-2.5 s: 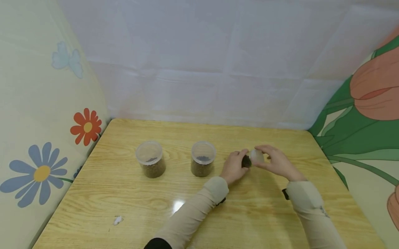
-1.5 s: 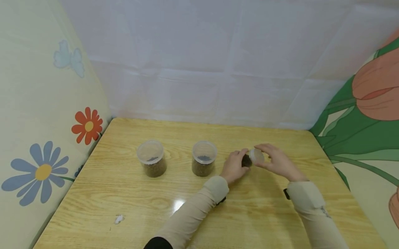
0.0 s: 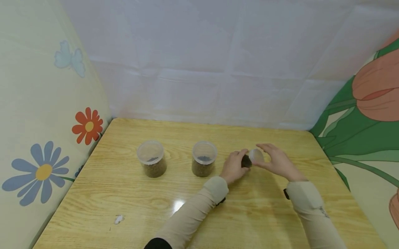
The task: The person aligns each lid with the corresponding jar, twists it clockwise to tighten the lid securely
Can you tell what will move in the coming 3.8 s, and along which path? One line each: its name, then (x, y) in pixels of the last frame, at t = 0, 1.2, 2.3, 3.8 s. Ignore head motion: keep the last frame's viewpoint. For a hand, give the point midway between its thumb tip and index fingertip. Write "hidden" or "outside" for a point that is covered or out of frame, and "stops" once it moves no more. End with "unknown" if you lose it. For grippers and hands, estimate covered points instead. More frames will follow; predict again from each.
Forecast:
right hand: (258, 154) (258, 157) (258, 158) (268, 152)

